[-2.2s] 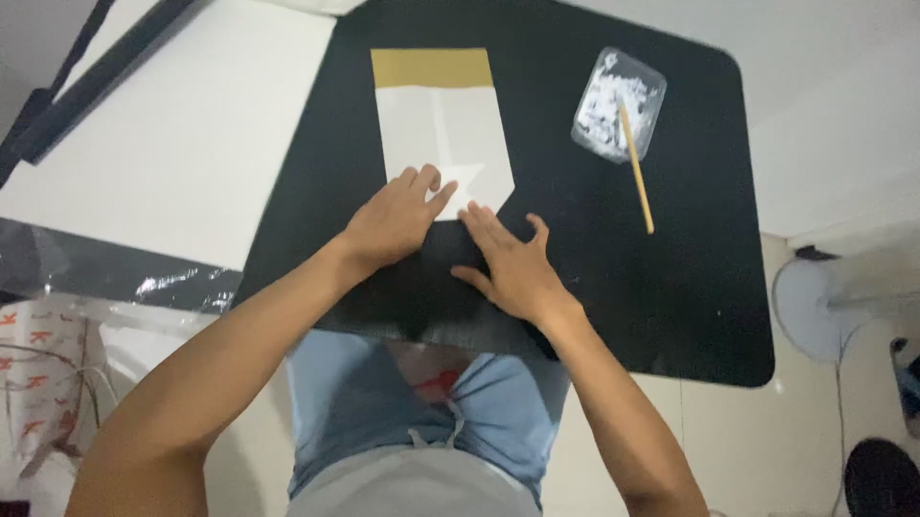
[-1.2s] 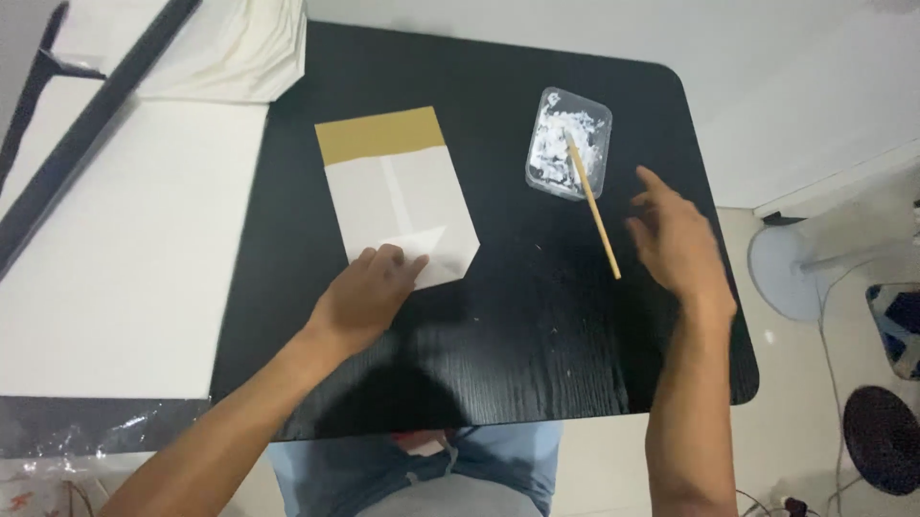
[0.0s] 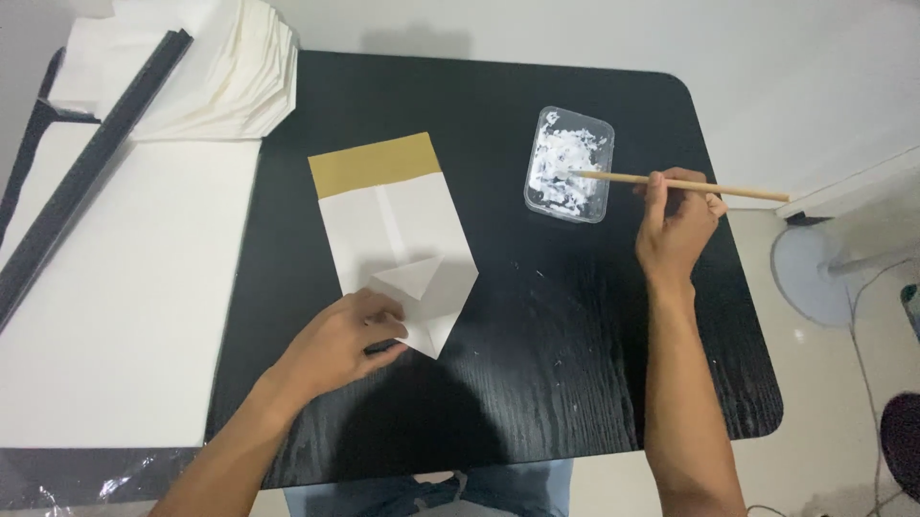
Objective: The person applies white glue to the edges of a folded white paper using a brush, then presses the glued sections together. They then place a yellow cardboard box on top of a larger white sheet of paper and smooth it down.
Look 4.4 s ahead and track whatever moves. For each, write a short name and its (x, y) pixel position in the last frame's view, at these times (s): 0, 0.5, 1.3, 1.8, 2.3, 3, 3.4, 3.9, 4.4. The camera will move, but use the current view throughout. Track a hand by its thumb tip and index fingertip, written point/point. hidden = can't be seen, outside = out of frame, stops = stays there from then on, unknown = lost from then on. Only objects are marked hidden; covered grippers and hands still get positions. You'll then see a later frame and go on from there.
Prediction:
wooden-handled glue brush: (676, 184) (677, 189) (681, 189) (695, 188) (642, 285) (597, 327) (591, 329) (598, 322) (600, 325)
left hand: (409, 345)/(408, 334) (409, 347)/(408, 337) (411, 348)/(408, 340) (409, 347)/(403, 343) (406, 343)/(405, 337) (420, 353)/(433, 338) (418, 355)/(430, 342) stops
right hand: (662, 170)/(660, 177) (656, 174)/(653, 179) (669, 177)/(661, 183) (695, 181)/(684, 183) (664, 283)/(659, 285) (608, 325)/(598, 327) (599, 326)/(590, 330) (607, 319)/(598, 323) (608, 322)/(599, 325)

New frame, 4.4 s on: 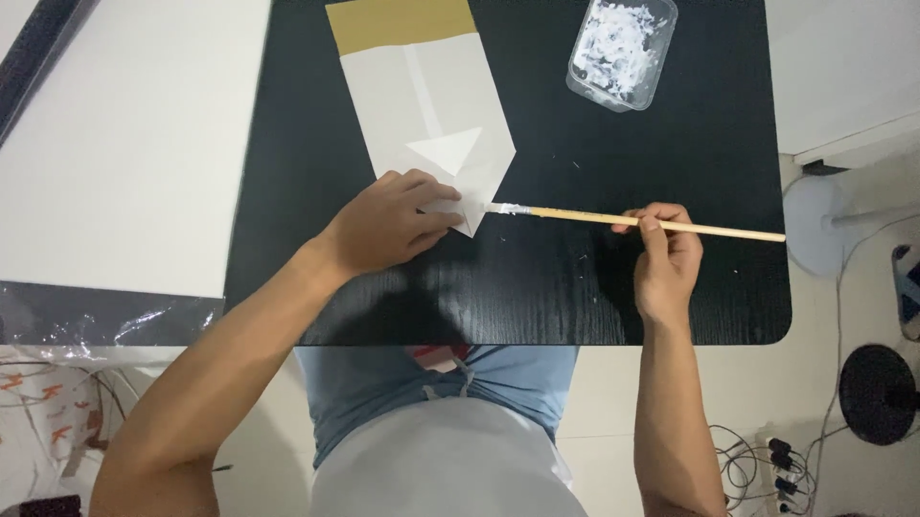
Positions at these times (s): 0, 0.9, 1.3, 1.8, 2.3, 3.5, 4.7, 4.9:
wooden-handled glue brush: (635, 221) (636, 222) (633, 218) (594, 223) (594, 227) (646, 234) (622, 246) (622, 247)
left hand: (445, 231)/(455, 223) (440, 216)/(436, 216) (433, 212)/(417, 215) (423, 210)/(416, 205) stops
right hand: (650, 214)/(639, 217) (644, 215)/(637, 217) (654, 211)/(643, 212) (596, 216)/(590, 215) (593, 219)/(587, 220) (662, 228)/(656, 229) (614, 243)/(614, 241) (611, 246)/(611, 244)

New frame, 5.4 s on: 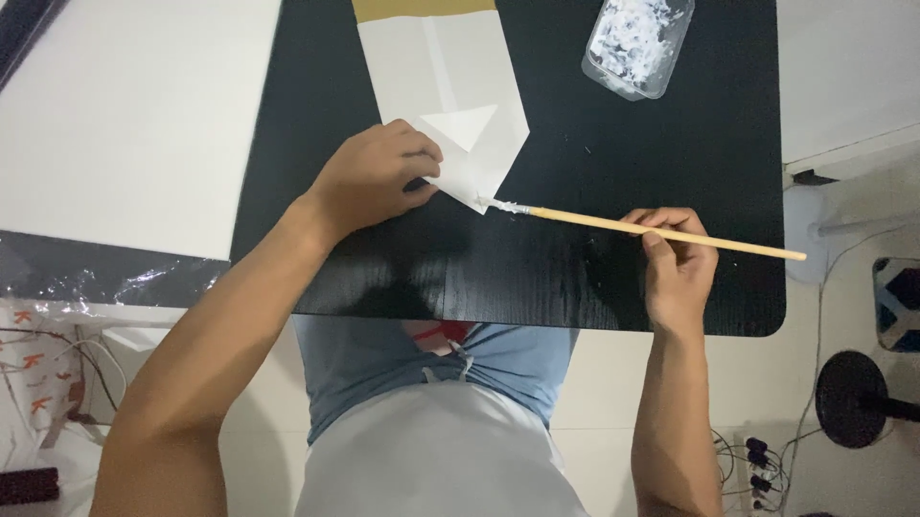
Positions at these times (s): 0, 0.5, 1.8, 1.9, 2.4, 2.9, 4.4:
wooden-handled glue brush: (643, 230) (788, 141) (771, 63) (767, 64) (791, 90) (770, 159) (656, 221)
right hand: (642, 226)/(643, 225) (793, 136)/(791, 141) (751, 52)/(752, 56) (746, 55)/(743, 60) (768, 73)/(768, 77) (776, 154)/(778, 160) (630, 218)/(625, 212)

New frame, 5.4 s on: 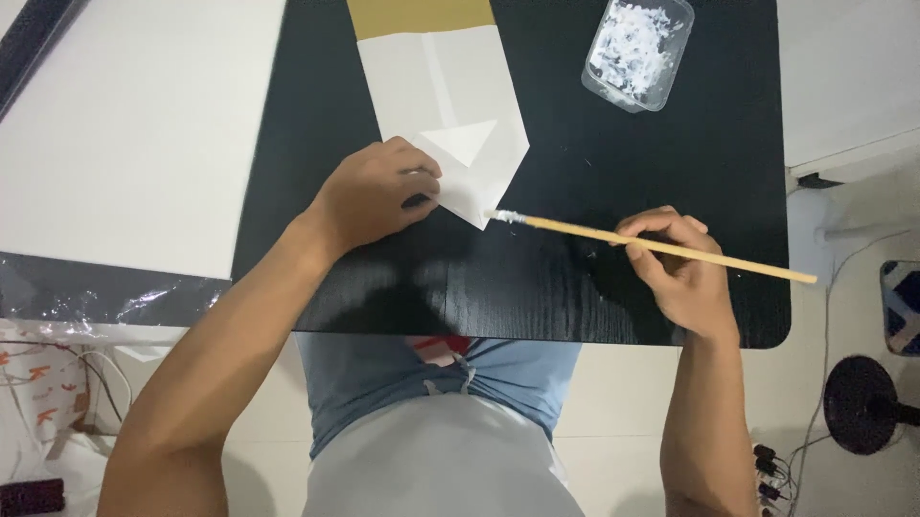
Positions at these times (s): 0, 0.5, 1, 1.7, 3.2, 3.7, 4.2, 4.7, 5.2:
wooden-handled glue brush: (651, 246) (656, 239) (652, 242) (656, 237) (659, 232) (658, 236) (654, 238) (656, 233) (663, 226)
right hand: (626, 238)/(622, 230) (627, 236)/(626, 225) (627, 238)/(625, 227) (627, 234)/(625, 221) (635, 225)/(630, 218) (630, 229)/(628, 220) (624, 233)/(620, 225) (629, 227)/(626, 218) (637, 221)/(634, 213)

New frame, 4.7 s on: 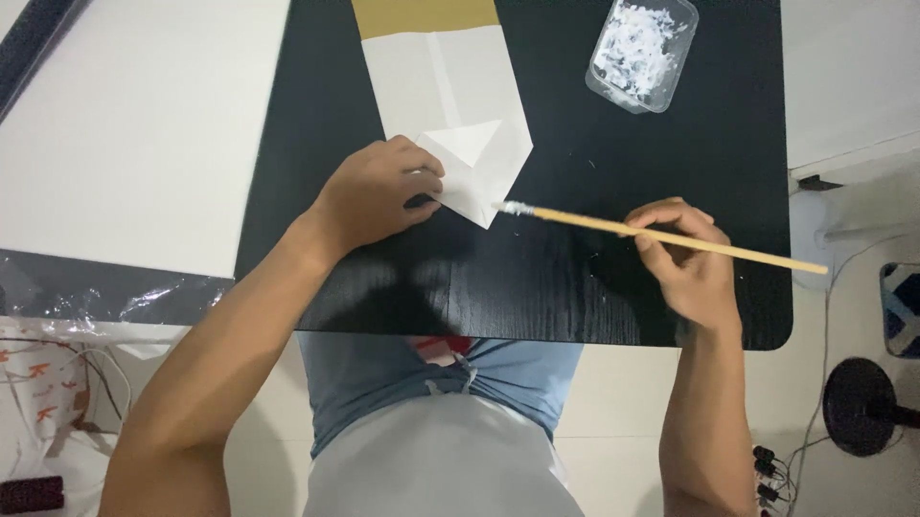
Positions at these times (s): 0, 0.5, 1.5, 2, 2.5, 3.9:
wooden-handled glue brush: (660, 236) (667, 228) (653, 235) (669, 226) (621, 219) (640, 217)
right hand: (633, 229)/(630, 220) (641, 223)/(638, 215) (621, 232)/(617, 225) (653, 220)/(646, 217) (590, 216)/(583, 210) (602, 214)/(596, 206)

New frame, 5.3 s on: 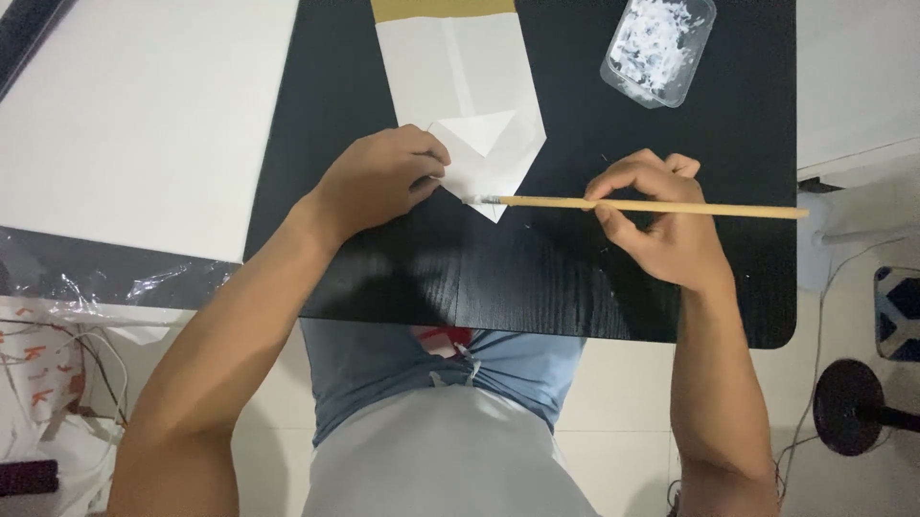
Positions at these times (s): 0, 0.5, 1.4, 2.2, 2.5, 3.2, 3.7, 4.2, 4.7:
wooden-handled glue brush: (638, 205) (694, 218) (673, 227) (693, 227) (688, 225) (683, 221) (725, 207) (736, 122) (683, 112)
left hand: (441, 182)/(436, 178) (440, 182)/(438, 178) (440, 180)/(438, 180) (435, 172)/(435, 179) (436, 176)/(439, 177) (438, 173)/(438, 178) (438, 173)/(440, 177) (471, 224)/(484, 162) (477, 211)/(486, 168)
right hand: (592, 205)/(587, 199) (643, 215)/(639, 208) (618, 225)/(613, 216) (645, 223)/(637, 227) (637, 218)/(635, 222) (629, 215)/(628, 220) (684, 195)/(679, 197) (734, 132)/(727, 106) (680, 128)/(691, 88)

